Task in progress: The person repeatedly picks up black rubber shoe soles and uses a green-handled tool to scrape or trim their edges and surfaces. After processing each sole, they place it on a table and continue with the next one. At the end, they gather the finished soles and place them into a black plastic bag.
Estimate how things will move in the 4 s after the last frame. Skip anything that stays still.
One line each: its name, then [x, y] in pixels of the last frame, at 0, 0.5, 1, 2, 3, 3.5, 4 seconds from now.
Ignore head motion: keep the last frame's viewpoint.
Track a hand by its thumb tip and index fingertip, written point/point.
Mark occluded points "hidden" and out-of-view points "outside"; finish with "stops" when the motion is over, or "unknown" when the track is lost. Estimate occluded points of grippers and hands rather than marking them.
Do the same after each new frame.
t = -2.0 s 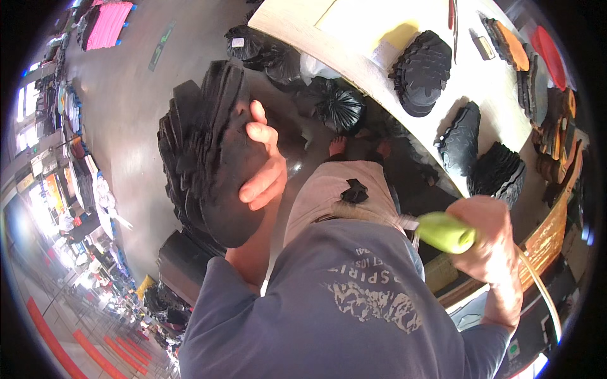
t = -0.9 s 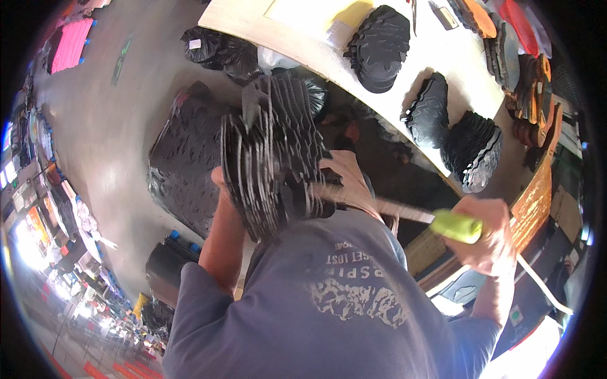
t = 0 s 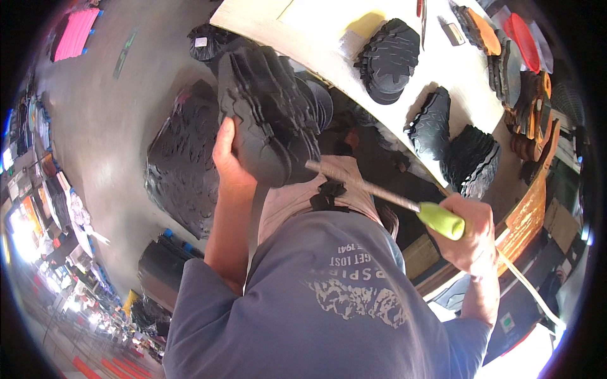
green-handled air blow gun: [436, 218] [455, 255] [417, 240] [424, 221] [412, 219] [473, 218] [473, 218]
thick stack of black rubber soles: [270, 114] [292, 176] [261, 109] [244, 95] [291, 93] [396, 132] [370, 140]
left hand: [223, 122]/[243, 100] [253, 213]/[278, 181] [210, 136]/[234, 108] [201, 123]/[232, 86] [252, 135]/[272, 91] [368, 194]/[369, 115] [340, 125]/[350, 111]
right hand: [430, 216]/[441, 210] [436, 259]/[449, 255] [423, 240]/[429, 232] [416, 227]/[428, 220] [406, 245]/[425, 213] [429, 166]/[408, 101] [422, 152]/[379, 131]

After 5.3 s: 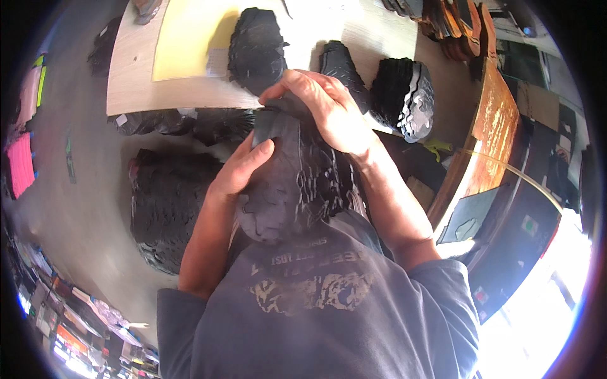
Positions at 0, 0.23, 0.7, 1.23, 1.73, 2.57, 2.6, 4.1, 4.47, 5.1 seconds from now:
green-handled air blow gun: [436, 148] [436, 148] [429, 148] [413, 166] [394, 169] [377, 186] [386, 175] [378, 165] [388, 157] [377, 168]
thick stack of black rubber soles: [296, 171] [288, 159] [249, 169] [210, 150] [203, 146] [209, 138] [211, 141] [198, 136] [216, 133] [210, 131]
left hand: [268, 138]/[286, 120] [246, 149]/[261, 134] [208, 173]/[232, 149] [170, 169]/[189, 138] [164, 167]/[184, 137] [173, 148]/[189, 133] [174, 148]/[190, 132] [167, 146]/[181, 130] [181, 142]/[196, 127] [173, 134]/[194, 127]
right hand: [289, 74]/[271, 96] [351, 76]/[336, 58] [433, 154]/[438, 154] [405, 189]/[408, 180] [365, 205]/[375, 187] [367, 195]/[368, 178] [367, 199]/[366, 182] [366, 191]/[370, 176] [366, 187]/[367, 169] [358, 196]/[364, 182]

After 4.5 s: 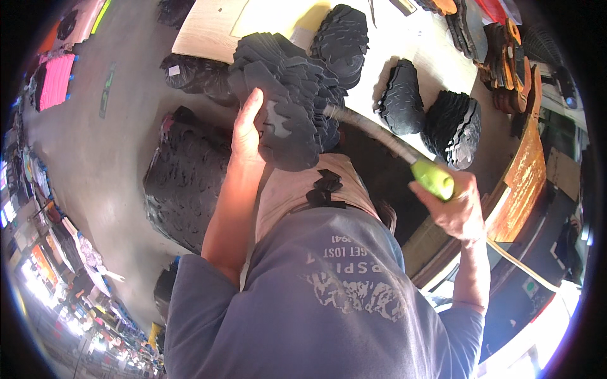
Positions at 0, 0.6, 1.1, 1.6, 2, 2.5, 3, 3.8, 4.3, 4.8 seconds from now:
green-handled air blow gun: [430, 176] [417, 185] [420, 204] [470, 188] stops
thick stack of black rubber soles: [287, 97] [283, 92] [287, 95] [308, 124] [335, 126] [339, 144] [347, 158] [247, 30] [255, 20] [255, 24]
left hand: [250, 92]/[269, 85] [246, 81]/[269, 83] [259, 84]/[269, 81] [297, 112]/[301, 106] [285, 115]/[319, 104] [304, 112]/[330, 116] [312, 127]/[344, 122] [243, 48]/[230, 14] [248, 40]/outside [256, 44]/outside
right hand: [414, 190]/[418, 174] [405, 196]/[413, 185] [407, 214]/[414, 202] [319, 185]/[360, 108] [345, 137]/[361, 101] [364, 150]/[340, 123] [368, 206]/[398, 131] [272, 34]/[267, 20] outside [259, 1]/[265, 1]

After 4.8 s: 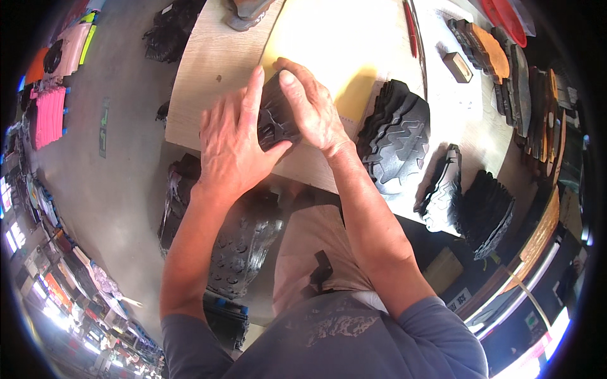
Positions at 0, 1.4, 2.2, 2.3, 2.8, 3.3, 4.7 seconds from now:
thick stack of black rubber soles: [277, 112] hidden [403, 184] stops
stack of black treaded rubber soles: [395, 135] [403, 153] [400, 143] stops
narrow stack of black rubber soles: [442, 189] [442, 189] [438, 184] [436, 183] [440, 181] [448, 210] [437, 290]
left hand: [281, 144]/[259, 68] [397, 134]/[361, 97] [345, 137]/[321, 109] [312, 172]/[308, 155] [422, 206]/[415, 180] [427, 215]/[418, 181] [428, 268]/[426, 253]
right hand: [280, 79]/[284, 66] [436, 170]/[445, 144] [431, 186]/[458, 174] [428, 186]/[455, 176] [430, 189]/[455, 178] [446, 216]/[459, 198] [468, 269]/[470, 249]

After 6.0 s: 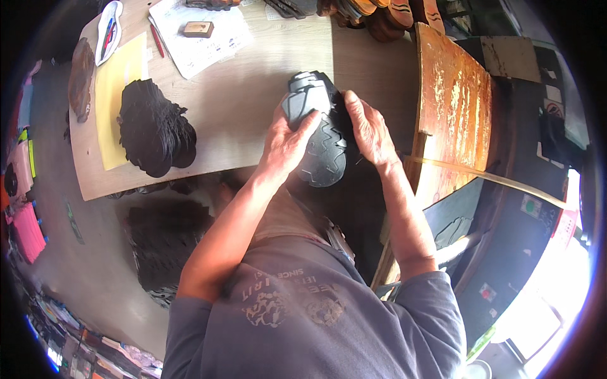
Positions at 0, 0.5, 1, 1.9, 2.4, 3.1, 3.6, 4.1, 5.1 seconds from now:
green-handled air blow gun: [387, 154] [387, 154] [387, 154] [387, 154] [379, 157] [302, 262] [224, 298] [226, 296] [245, 295]
narrow stack of black rubber soles: [316, 128] [318, 126] [320, 129] [280, 171] [204, 216] [133, 238] [132, 272] [139, 289] [161, 278]
left hand: [321, 117]/[301, 95] [306, 113]/[290, 92] [307, 133]/[291, 97] [276, 216]/[279, 172] [183, 201]/[204, 182] [121, 269]/[114, 245] [128, 291]/[120, 268] [137, 303]/[126, 278] [154, 304]/[145, 274]
right hand: [349, 95]/[343, 104] [314, 131]/[336, 103] [313, 154]/[341, 101] [279, 204]/[304, 118] [376, 163]/[387, 158] [296, 275]/[295, 248] [231, 295]/[229, 283] [239, 301]/[233, 287] [256, 298]/[252, 281]

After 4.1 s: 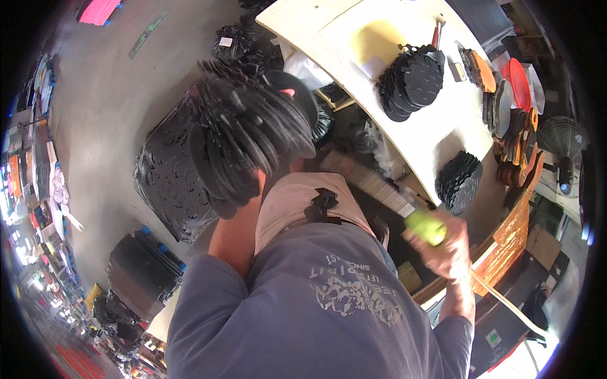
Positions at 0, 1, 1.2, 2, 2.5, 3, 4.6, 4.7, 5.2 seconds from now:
green-handled air blow gun: [424, 226] [437, 236] [456, 220] [451, 219] [448, 216] [435, 214] [432, 225] [434, 224] [455, 210]
narrow stack of black rubber soles: [251, 133] [285, 152] [294, 192] [306, 180] [329, 210] [287, 173] [281, 113] [268, 125] [281, 177]
left hand: [222, 139]/[253, 107] [241, 163]/[266, 130] [251, 199]/[279, 166] [288, 197]/[302, 148] [319, 236]/[356, 179] [254, 194]/[281, 150] [237, 114]/[284, 90] [230, 117]/[282, 93] [263, 195]/[281, 155]
right hand: [403, 239]/[412, 225] [425, 245]/[431, 232] [435, 238]/[437, 223] [436, 237]/[437, 218] [444, 233]/[444, 215] [423, 231]/[423, 209] [414, 232]/[426, 231] [418, 230]/[427, 226] [438, 228]/[440, 209]

